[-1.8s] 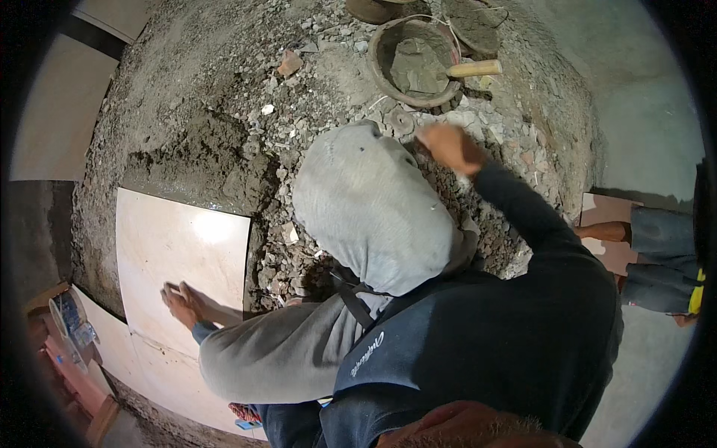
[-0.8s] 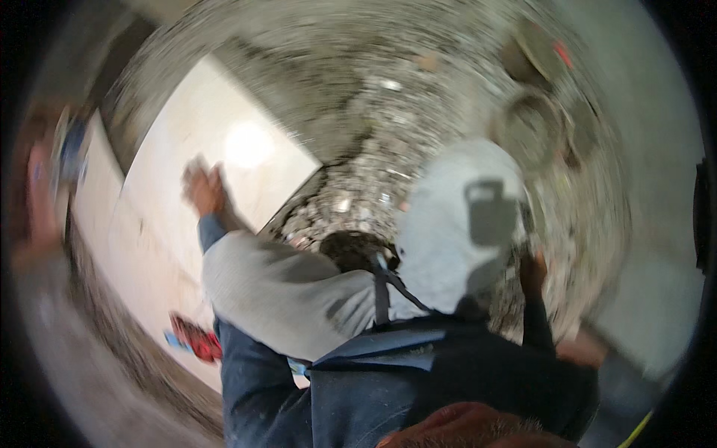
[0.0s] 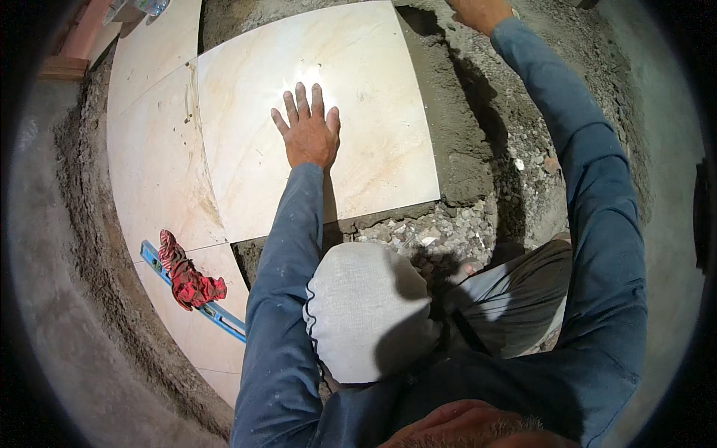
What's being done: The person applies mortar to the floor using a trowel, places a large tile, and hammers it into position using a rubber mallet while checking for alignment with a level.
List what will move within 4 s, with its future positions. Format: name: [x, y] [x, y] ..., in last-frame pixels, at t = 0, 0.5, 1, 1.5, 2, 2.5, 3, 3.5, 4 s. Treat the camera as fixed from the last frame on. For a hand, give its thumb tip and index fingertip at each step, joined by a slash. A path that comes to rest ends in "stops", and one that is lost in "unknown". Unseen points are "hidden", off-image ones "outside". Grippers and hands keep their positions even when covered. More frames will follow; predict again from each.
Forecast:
steel trowel with wooden handle: [492, 69] [420, 43] [494, 171] [475, 152] [515, 109] [469, 105] [438, 78] [453, 51] [429, 39]
left hand: [333, 111]/[315, 87] [331, 111]/[311, 88] [308, 100]/[304, 91] [336, 121]/[335, 74] [325, 131]/[340, 71] [321, 134]/[336, 73] [324, 135]/[337, 72] [328, 134]/[341, 74] [326, 123]/[337, 75]
right hand: [449, 3]/[459, 7] [472, 42]/[477, 40] [521, 207]/[527, 181] [501, 158]/[500, 150] [522, 146]/[532, 132] [486, 118]/[498, 114] [453, 88]/[467, 88] [467, 72]/[475, 74] [439, 56]/[451, 55]

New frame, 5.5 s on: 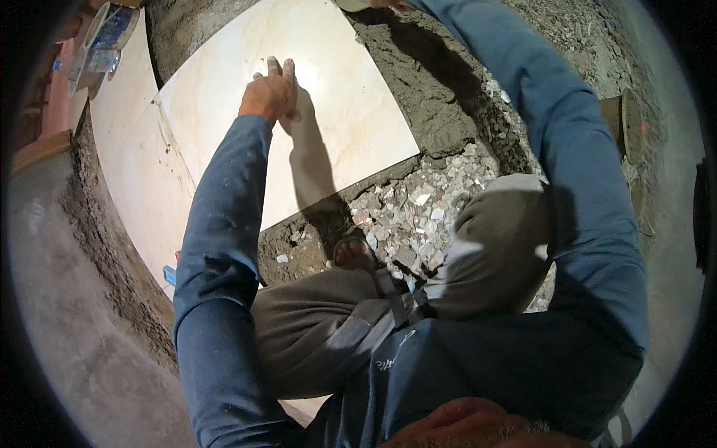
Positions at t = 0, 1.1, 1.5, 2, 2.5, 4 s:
steel trowel with wooden handle: [354, 4] [430, 149] [484, 82] [461, 147] [509, 90] [454, 75]
left hand: [288, 118]/[286, 58] [288, 117]/[284, 69] [284, 116]/[284, 68] [279, 121]/[275, 71] [277, 113]/[278, 67] [198, 117]/[222, 98]
right hand: [379, 3]/[385, 0] [449, 161]/[456, 157] [502, 90]/[507, 85] [483, 160]/[488, 148] [520, 113]/[516, 122] [500, 113]/[496, 90]

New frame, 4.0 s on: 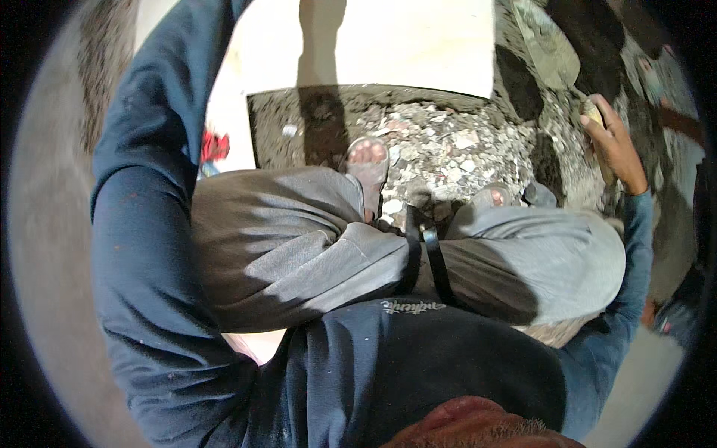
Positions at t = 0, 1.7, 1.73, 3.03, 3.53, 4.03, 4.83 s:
steel trowel with wooden handle: [560, 69] [361, 92] [342, 88] [303, 104] [435, 125] [442, 137] [572, 130]
left hand: outside [155, 120]/[156, 107] [157, 123]/[156, 110] [157, 178]/[156, 171] [154, 177]/[153, 169] [164, 104]/[165, 96] [177, 71]/[179, 62]
right hand: [582, 121]/[582, 107] [411, 114]/[411, 89] [389, 109]/[393, 90] [328, 132]/[335, 120] [473, 141]/[460, 115] [459, 139]/[462, 153] [552, 144]/[549, 147]

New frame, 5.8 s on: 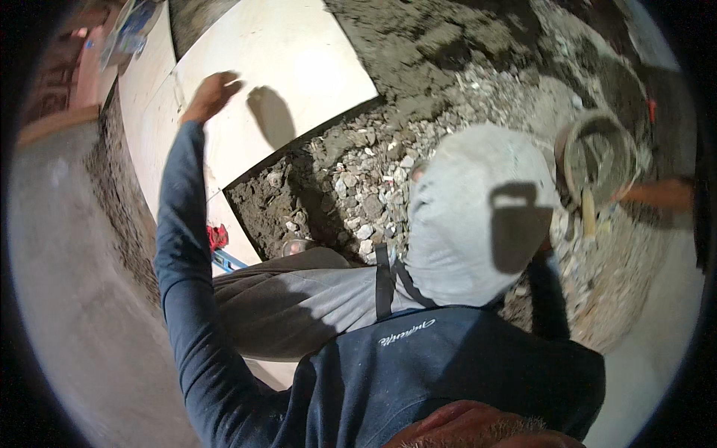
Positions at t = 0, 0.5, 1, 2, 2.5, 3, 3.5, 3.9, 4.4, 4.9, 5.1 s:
rubber mallet with wooden handle: [495, 158] [489, 133] outside [302, 9] [289, 17] outside outside outside [154, 39] [164, 51] [159, 66]
left hand: [236, 83]/[235, 75] [308, 84]/[271, 50] [308, 84]/[269, 51] [307, 87]/[268, 55] [305, 89]/[268, 57] [257, 79]/[229, 66] [245, 78]/[216, 70] [244, 75]/[216, 68] [200, 104]/[177, 118] stops
right hand: [517, 196]/[522, 183] [497, 162]/[500, 147] [370, 32]/[382, 30] [342, 46]/[360, 39] [328, 40]/[345, 31] [353, 25]/[367, 32] outside outside [200, 34]/[212, 31] [190, 59]/[201, 46] [180, 63]/[191, 48]

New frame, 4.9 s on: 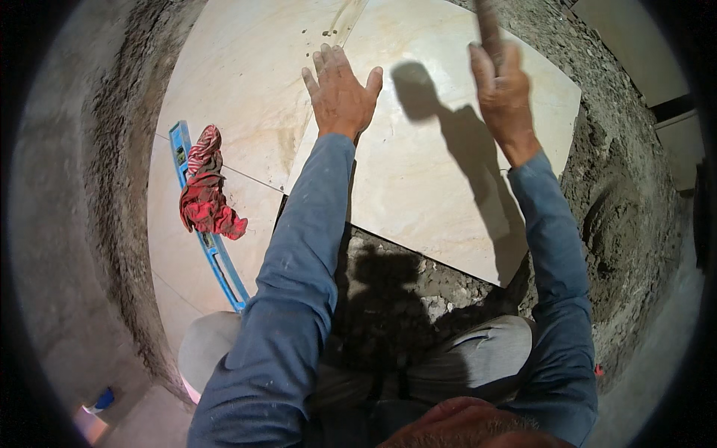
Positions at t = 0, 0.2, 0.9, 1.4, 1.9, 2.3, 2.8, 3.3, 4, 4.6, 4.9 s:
rubber mallet with wooden handle: [487, 20] [451, 14] [446, 30] [456, 44] [550, 154] [420, 180] [368, 199] [354, 186] [377, 187] [410, 174] [554, 205]
left hand: [379, 72]/[337, 48] [374, 70]/[330, 47] [377, 69]/[332, 45] [385, 69]/[345, 42] [318, 136]/[326, 75] [300, 158]/[324, 100] [306, 150]/[324, 89] [315, 142]/[327, 94] [301, 149]/[331, 97] [317, 141]/[330, 99] [417, 172]/[400, 119]
right hand: [462, 55]/[480, 56] [450, 39]/[469, 38] [454, 65]/[474, 60] [445, 87]/[464, 81] [517, 224]/[512, 202] [425, 238]/[443, 223] [404, 224]/[422, 213] [399, 229]/[417, 212] [407, 232]/[425, 216] [438, 217]/[460, 212] [517, 246]/[530, 237]

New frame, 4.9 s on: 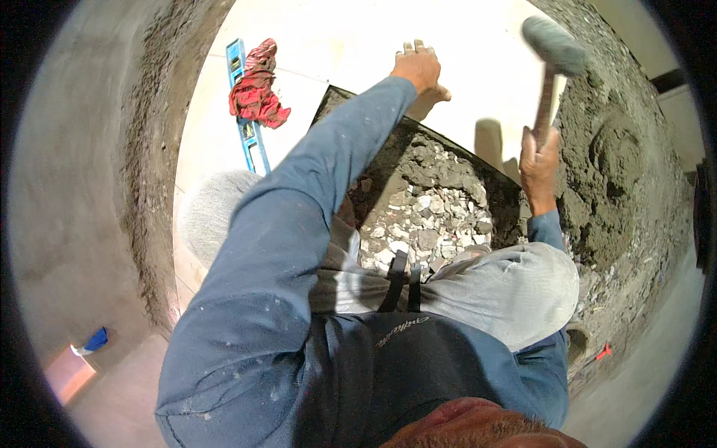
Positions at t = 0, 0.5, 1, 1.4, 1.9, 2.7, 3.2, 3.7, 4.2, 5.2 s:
rubber mallet with wooden handle: [547, 95] [518, 124] [554, 96] [578, 17] outside outside outside outside [551, 9] [485, 20]
left hand: [434, 88]/[419, 48] [432, 99]/[409, 49] [418, 38]/[396, 21] [405, 13]/outside [410, 12]/outside [405, 14]/outside [398, 17]/outside [402, 15]/outside [408, 28]/[386, 9] [389, 54]/[387, 37]
right hand: [522, 130]/[533, 128] [523, 157]/[533, 158] [548, 148]/[552, 151] [552, 44]/[551, 43] outside outside/[470, 1] outside outside [529, 43]/[529, 38] [493, 70]/[501, 76]

